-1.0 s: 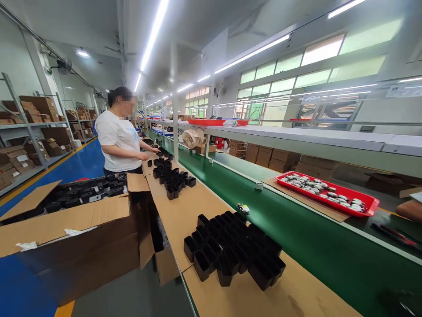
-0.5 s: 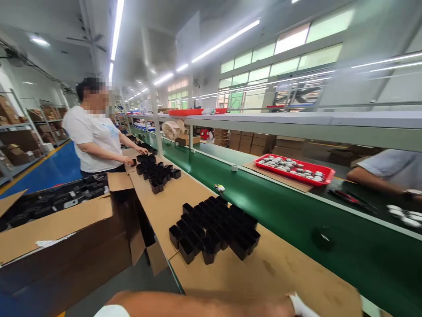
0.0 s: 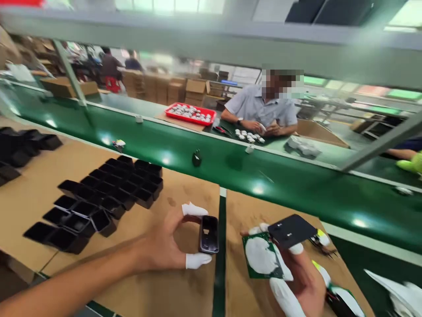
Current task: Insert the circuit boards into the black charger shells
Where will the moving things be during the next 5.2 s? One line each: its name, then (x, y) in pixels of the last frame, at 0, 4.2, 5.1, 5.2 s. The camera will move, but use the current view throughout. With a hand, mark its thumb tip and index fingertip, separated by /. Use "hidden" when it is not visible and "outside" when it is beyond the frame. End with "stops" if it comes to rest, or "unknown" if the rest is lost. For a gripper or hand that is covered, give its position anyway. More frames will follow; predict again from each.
black charger shell: (209, 234) (219, 260) (216, 265) (218, 267)
green circuit board with black plug cover: (265, 254) (255, 260) (261, 271) (262, 272)
left hand: (205, 263)/(204, 216) (213, 268)/(223, 252) (209, 281)/(218, 247) (213, 283)/(220, 249)
right hand: (266, 271)/(267, 236) (244, 288)/(249, 247) unknown

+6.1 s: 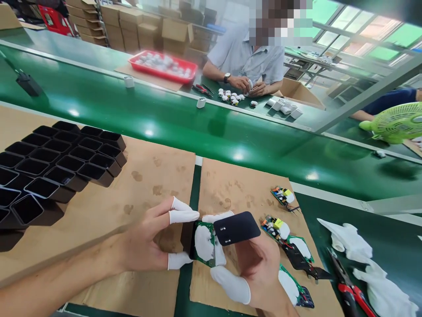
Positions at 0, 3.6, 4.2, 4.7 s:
black charger shell: (189, 238) (191, 245) (192, 249) (188, 248)
green circuit board with black plug cover: (210, 241) (209, 244) (216, 255) (205, 253)
left hand: (190, 253)/(202, 219) (188, 259)/(196, 224) (194, 268)/(202, 229) (193, 269)/(201, 228)
right hand: (203, 276)/(208, 236) (205, 276)/(222, 226) (210, 289)/(217, 244) (195, 283)/(207, 248)

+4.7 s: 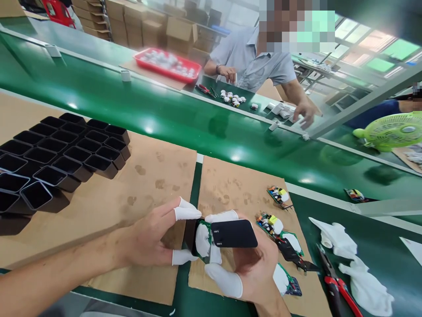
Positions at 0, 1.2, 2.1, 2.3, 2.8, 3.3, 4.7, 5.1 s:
green circuit board with black plug cover: (208, 240) (204, 237) (203, 236) (201, 235) (199, 235) (199, 233) (214, 241) (207, 236)
left hand: (195, 256)/(203, 218) (193, 251)/(202, 218) (190, 246)/(201, 219) (191, 249)/(201, 219) (192, 252)/(204, 219) (190, 246)/(201, 218) stops
right hand: (197, 266)/(210, 235) (194, 261)/(204, 234) (193, 262)/(207, 230) (191, 264)/(205, 228) (185, 258)/(196, 213) (212, 214)/(200, 215) (213, 269)/(238, 216) (203, 262)/(233, 215)

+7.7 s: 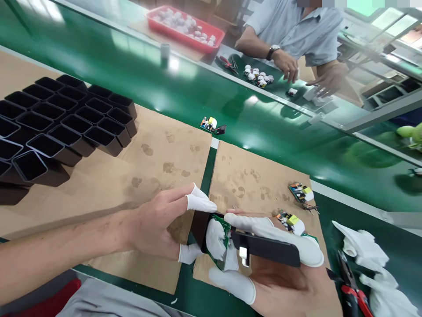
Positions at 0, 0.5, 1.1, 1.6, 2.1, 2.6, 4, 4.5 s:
black charger shell: (200, 231) (200, 230) (200, 230) (200, 230) (202, 229) (208, 226) outside (148, 286)
green circuit board with black plug cover: (221, 241) (218, 239) (218, 238) (218, 238) (216, 236) (215, 227) (178, 251) (134, 239)
left hand: (204, 248)/(218, 214) (203, 246)/(219, 214) (204, 250)/(223, 213) (204, 249)/(226, 212) (206, 251)/(226, 213) (203, 239)/(222, 210) outside/(97, 302) outside/(133, 279)
right hand: (214, 262)/(243, 224) (210, 258)/(242, 223) (211, 258)/(246, 223) (210, 256)/(245, 220) (206, 255)/(246, 217) (223, 222)/(223, 206) unknown

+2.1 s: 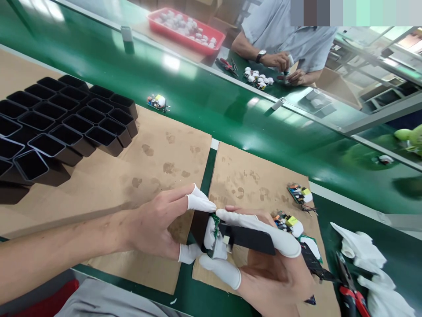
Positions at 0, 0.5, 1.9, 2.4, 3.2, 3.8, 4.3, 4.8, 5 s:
black charger shell: (200, 230) (207, 227) outside (147, 286) (177, 272) (157, 275) (157, 283) (151, 287) (150, 272)
green circuit board with black plug cover: (215, 236) (213, 227) (177, 249) (134, 238) (164, 243) (136, 235) (132, 240) (129, 252) (127, 243)
black tweezers: (246, 224) (246, 224) (246, 224) (246, 224) (239, 247) (200, 294) (201, 306) (185, 282) (180, 278)
left hand: (204, 252)/(225, 214) (202, 240)/(221, 211) outside/(98, 298) outside/(132, 278) (193, 307)/(166, 251) (166, 293)/(146, 260) (164, 292)/(145, 265) (157, 284)/(139, 283) (150, 273)/(133, 270)
right hand: (205, 255)/(244, 218) (221, 223)/(222, 207) unknown

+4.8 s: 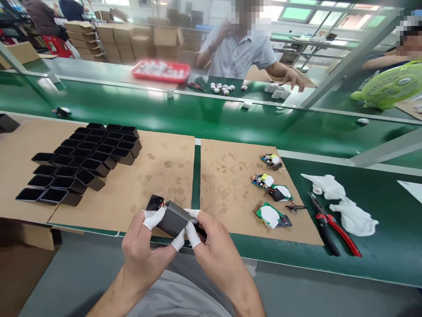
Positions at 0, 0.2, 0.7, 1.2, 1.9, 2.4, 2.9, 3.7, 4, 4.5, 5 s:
black charger shell: (173, 220) (172, 220) (168, 224) (171, 221) (188, 220) (192, 221) (187, 216) (183, 222) (179, 223) (175, 223) (170, 218)
green circuit board with black plug cover: (156, 203) (154, 204) (152, 210) (157, 205) (183, 199) (183, 199) (175, 196) (163, 198) (161, 201) (156, 203) (169, 198)
black tweezers: (199, 232) (200, 231) (208, 243) (222, 250) (234, 220) (228, 217) (240, 246) (224, 243) (215, 241) (211, 243) (230, 217)
left hand: (177, 223)/(166, 213) (173, 223)/(161, 216) (166, 227)/(159, 215) (172, 224)/(160, 208) (191, 226)/(175, 207) (198, 236)/(180, 213) (193, 224)/(176, 209) (186, 227)/(173, 210) (184, 227)/(173, 212) (178, 228)/(167, 213) (177, 222)/(164, 207)
right hand: (188, 222)/(177, 215) (184, 223)/(174, 223) (186, 231)/(174, 230) (195, 234)/(186, 236) (220, 212)/(212, 205) (218, 210)/(213, 201) (217, 232)/(209, 226) (205, 230)/(197, 228) (195, 228)/(185, 238) (190, 231)/(181, 240) (217, 209)/(212, 199)

